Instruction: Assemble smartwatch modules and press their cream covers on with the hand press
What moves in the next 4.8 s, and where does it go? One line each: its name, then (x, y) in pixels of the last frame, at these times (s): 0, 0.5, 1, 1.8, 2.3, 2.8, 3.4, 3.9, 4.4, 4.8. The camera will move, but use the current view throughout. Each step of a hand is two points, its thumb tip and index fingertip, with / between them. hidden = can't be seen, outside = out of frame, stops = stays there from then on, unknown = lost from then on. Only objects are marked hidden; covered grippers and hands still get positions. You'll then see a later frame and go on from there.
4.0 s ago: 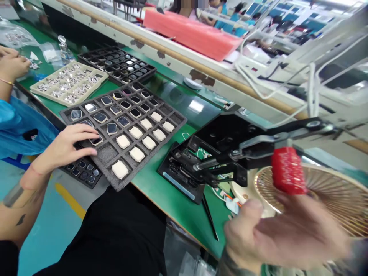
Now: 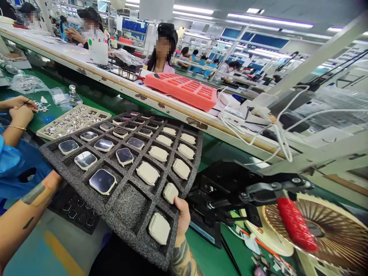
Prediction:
black foam tray of watches: (129, 170) (126, 166) (129, 162) (177, 177) stops
purple smartwatch module: hidden (120, 125) (120, 125) hidden hidden hidden (177, 219) (201, 237) (202, 238) (203, 240)
black tweezers: (230, 255) (230, 255) (230, 255) (230, 255) (230, 255) (230, 255) outside outside outside (241, 264)
right hand: (172, 192)/(163, 180) (166, 180)/(158, 173) (147, 224)/(171, 203) (180, 240)/(182, 223) outside/(252, 270) (230, 264)/(228, 245) outside (229, 260)/(225, 254) (223, 260)/(222, 254) (230, 262)/(227, 255)

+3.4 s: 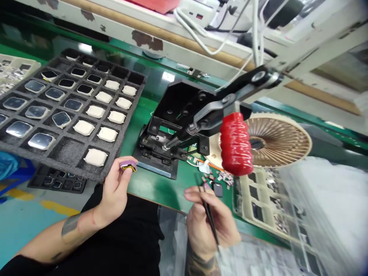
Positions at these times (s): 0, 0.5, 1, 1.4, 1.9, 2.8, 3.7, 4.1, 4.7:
purple smartwatch module: (128, 166) (157, 174) (156, 175) (157, 176) (152, 169) (160, 181) (160, 174) (161, 176) (163, 182)
purple watch cover: (207, 186) (207, 186) (207, 186) (207, 186) (207, 186) hidden (174, 184) (162, 176) (164, 179)
black tweezers: (209, 215) (192, 194) (189, 195) (185, 186) (202, 199) (187, 186) hidden hidden hidden
left hand: (133, 166)/(137, 163) (159, 178)/(162, 166) (159, 180)/(164, 165) (159, 181)/(165, 169) (152, 168)/(155, 160) (166, 185)/(164, 177) (163, 179)/(166, 162) (160, 180)/(168, 166) (161, 181)/(169, 175)
right hand: (197, 203)/(203, 194) (177, 185)/(175, 182) (172, 186)/(171, 183) (177, 187)/(175, 183) (195, 201)/(191, 200) (196, 195)/(190, 184) (169, 190)/(177, 180) (159, 183)/(163, 174) (169, 185)/(169, 178)

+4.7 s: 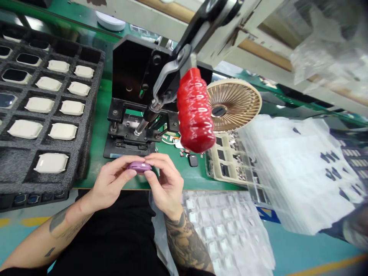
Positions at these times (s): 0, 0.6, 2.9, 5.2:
purple smartwatch module: (139, 168) (141, 171) (144, 175) (136, 181)
purple watch cover: (139, 166) (141, 169) (145, 173) (136, 180)
left hand: (136, 168)/(143, 160) (138, 170)/(144, 159) (147, 176)/(144, 163) (137, 187)/(143, 162)
right hand: (145, 170)/(144, 163) (144, 165)/(143, 167) (270, 179)/(261, 180) (195, 146)/(189, 129)

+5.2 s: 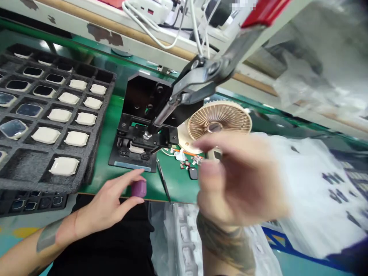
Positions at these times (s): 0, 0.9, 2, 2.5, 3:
purple smartwatch module: (139, 188) (132, 174) (135, 148) stops
purple watch cover: (139, 187) (132, 173) (135, 147) stops
smartwatch with cream cover: (137, 149) (134, 148) (115, 183) (75, 90) hidden
left hand: (139, 195)/(145, 171) (129, 178)/(134, 168) (111, 184)/(113, 177) (65, 87)/(67, 87) (106, 75)/(104, 73)
right hand: (191, 156)/(187, 142) (136, 153)/(131, 147) unknown

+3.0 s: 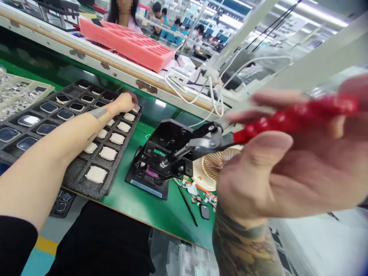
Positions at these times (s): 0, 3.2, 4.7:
black tweezers: (188, 205) (205, 225) (181, 216)
cream smartwatch module with yellow battery: hidden (145, 212) (153, 192)
left hand: (138, 108)/(136, 106) (146, 211)/(158, 200) (157, 196)/(157, 183)

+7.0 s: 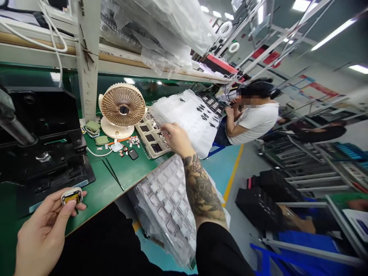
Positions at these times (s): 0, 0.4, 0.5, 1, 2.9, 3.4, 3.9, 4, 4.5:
cream smartwatch module with yellow battery: (72, 198) (74, 199) (74, 199) (74, 199) hidden hidden (74, 191) (74, 188) (66, 195)
cream watch cover: hidden hidden hidden hidden hidden hidden (190, 171) (163, 170) (67, 192)
right hand: (163, 133)/(158, 129) (159, 131)/(155, 129) (159, 131)/(155, 129) (162, 133)/(156, 131) (173, 176)/(171, 170) (173, 161)/(176, 158) (189, 171)/(189, 166) (162, 176)/(166, 169) (80, 193)/(61, 192)

